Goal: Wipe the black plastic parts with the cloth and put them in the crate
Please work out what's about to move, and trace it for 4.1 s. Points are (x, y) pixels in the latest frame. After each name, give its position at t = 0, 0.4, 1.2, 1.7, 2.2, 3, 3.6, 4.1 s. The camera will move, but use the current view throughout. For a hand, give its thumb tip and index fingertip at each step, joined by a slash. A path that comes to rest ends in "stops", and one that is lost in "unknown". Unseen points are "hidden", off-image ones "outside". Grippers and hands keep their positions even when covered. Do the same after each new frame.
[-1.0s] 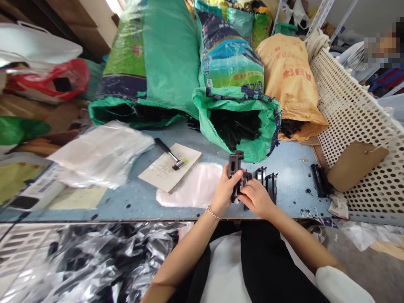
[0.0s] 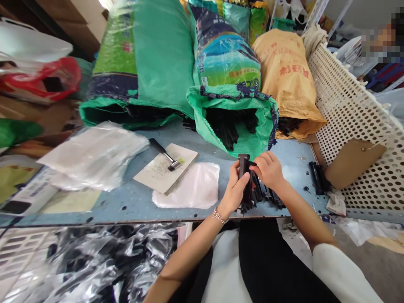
black plastic part: (242, 187) (244, 184) (244, 184) (244, 184) (244, 184) (244, 184) (240, 182) (231, 187)
black plastic part: (244, 178) (228, 175) (231, 183) (235, 170) (214, 164) (207, 187) (58, 290) hidden
clear plastic bag: hidden hidden hidden (197, 183) (192, 186) (195, 183) (72, 295) hidden
left hand: (249, 172)/(243, 161) (232, 164)/(226, 159) (228, 174)/(227, 171) (206, 187)/(203, 190) (191, 185)/(192, 185) (196, 203)/(206, 185) (70, 284)/(77, 279) (205, 192)/(204, 192)
right hand: (250, 166)/(251, 165) (234, 195)/(237, 194) (249, 196)/(248, 179) (234, 189)/(237, 178) (215, 170)/(214, 172) (217, 187)/(212, 197) (241, 186)/(241, 171) (240, 192)/(237, 192)

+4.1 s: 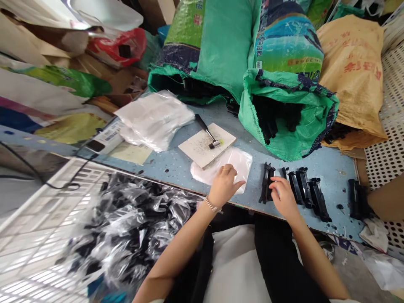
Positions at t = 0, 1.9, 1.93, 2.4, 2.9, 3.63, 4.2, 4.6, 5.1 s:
black plastic part: (285, 177) (278, 185) (279, 185) (265, 164) (260, 158) (248, 186) (169, 245) hidden hidden
black plastic part: (302, 187) (302, 187) (302, 187) (302, 187) (302, 187) (302, 187) (302, 187) (276, 176) (272, 190)
clear plastic bag: hidden (224, 172) (224, 172) (227, 169) (227, 169) (230, 171) (181, 215) hidden hidden
left hand: (239, 179)/(237, 178) (150, 208)/(140, 215) (162, 204)/(156, 208) (237, 173)/(238, 178) (231, 174)/(233, 172) (226, 185)/(238, 171) (166, 245)/(177, 232) unknown
right hand: (271, 190)/(267, 188) (282, 197)/(287, 184) (282, 197)/(286, 185) (268, 175)/(263, 174) (262, 168)/(260, 168) (257, 188)/(248, 192) (279, 192)/(283, 177) (278, 190)/(265, 181) (274, 195)/(273, 182)

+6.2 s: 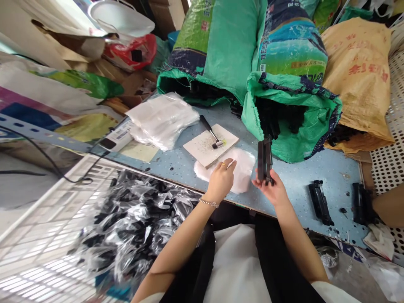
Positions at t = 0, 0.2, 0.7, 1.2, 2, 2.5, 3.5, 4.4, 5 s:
black plastic part: (264, 161) (264, 176) (259, 174) (252, 190) (252, 187) (251, 185) (247, 186) (255, 199) (155, 236)
black plastic part: (320, 203) (320, 203) (320, 203) (320, 203) (320, 203) (320, 203) (320, 203) (320, 203) (318, 189)
clear plastic bag: (230, 168) (230, 168) (229, 169) (230, 169) (230, 168) (229, 169) (230, 170) (225, 176) (170, 244)
left hand: (227, 171)/(236, 166) (227, 172)/(234, 173) (223, 173)/(232, 170) (223, 175)/(232, 167) (223, 170)/(230, 161) (218, 172)/(227, 159) (234, 189)/(246, 175) (231, 194)/(245, 177) (153, 225)/(161, 220)
right hand: (269, 171)/(261, 171) (273, 186)/(263, 186) (267, 183)/(258, 185) (261, 190)/(250, 201) (260, 189)/(249, 200) (258, 187)/(247, 197) (254, 185)/(244, 196) (261, 194)/(250, 211) (303, 189)/(312, 179)

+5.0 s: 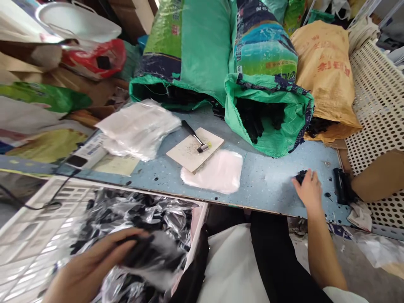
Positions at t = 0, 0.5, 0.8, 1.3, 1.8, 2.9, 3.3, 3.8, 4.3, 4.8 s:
black plastic part: (302, 178) (281, 174) (285, 174) (240, 155) (239, 186) hidden hidden hidden hidden hidden
black plastic part: hidden hidden hidden hidden hidden (260, 122) (253, 173) (278, 184) (276, 184) (292, 189)
right hand: (290, 180)/(297, 170) (273, 192)/(276, 182) (283, 183)/(287, 178) (242, 161)/(240, 162) (250, 189)/(240, 195) (255, 126)/(258, 122) (262, 177)/(244, 188) (275, 170)/(273, 175) (265, 137)/(262, 142) (260, 157)/(257, 154)

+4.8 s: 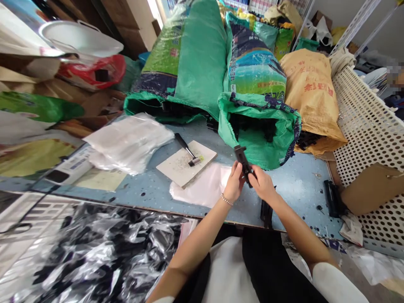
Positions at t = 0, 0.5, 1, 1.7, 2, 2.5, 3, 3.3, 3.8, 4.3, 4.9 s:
black plastic part: (244, 166) (252, 195) (255, 202) (264, 206) stops
black plastic part: hidden hidden hidden (250, 173) (254, 193) (243, 189) (265, 196) stops
black plastic part: hidden hidden hidden hidden hidden hidden (265, 145) (250, 181) (236, 188) (251, 203) (254, 195)
left hand: (240, 165)/(243, 165) (248, 177)/(254, 183) (257, 191)/(253, 186) (253, 168)/(254, 170) (259, 185)/(254, 179) (242, 179)/(237, 176) (250, 180)/(246, 171) (256, 174)/(256, 175) (239, 175)/(243, 181) (248, 193)/(245, 180) (249, 170)/(255, 160)
right hand: (251, 171)/(249, 168) (260, 180)/(257, 185) (263, 139)/(264, 137) (258, 197)/(257, 182) (260, 173)/(259, 181) (246, 189)/(246, 185) (269, 150)/(266, 148) (272, 183)/(267, 184) (241, 210)/(243, 207) (254, 136)/(255, 128) (271, 176)/(266, 177)

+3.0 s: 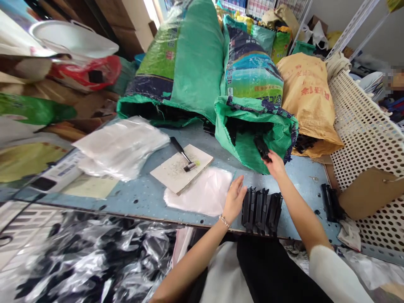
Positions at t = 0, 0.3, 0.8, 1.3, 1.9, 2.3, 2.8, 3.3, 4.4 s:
black plastic part: (263, 149) (247, 187) (233, 194) (248, 208) (250, 200) stops
black plastic part: hidden hidden hidden hidden (258, 165) (257, 188) (240, 189) (239, 197) hidden
left hand: (247, 185)/(244, 175) (253, 180)/(253, 180) (236, 181)/(240, 187) (245, 198)/(243, 184) (246, 176)/(253, 165) (262, 201)/(254, 178) (243, 185)/(236, 173) (241, 195)/(237, 187) (230, 191)/(230, 180)
right hand: (267, 153)/(264, 151) (270, 189)/(264, 190) (238, 217)/(240, 213) (251, 139)/(253, 131) (269, 181)/(263, 181) (267, 188)/(264, 180) (243, 220)/(244, 217) (259, 142)/(260, 135) (233, 207)/(232, 190)

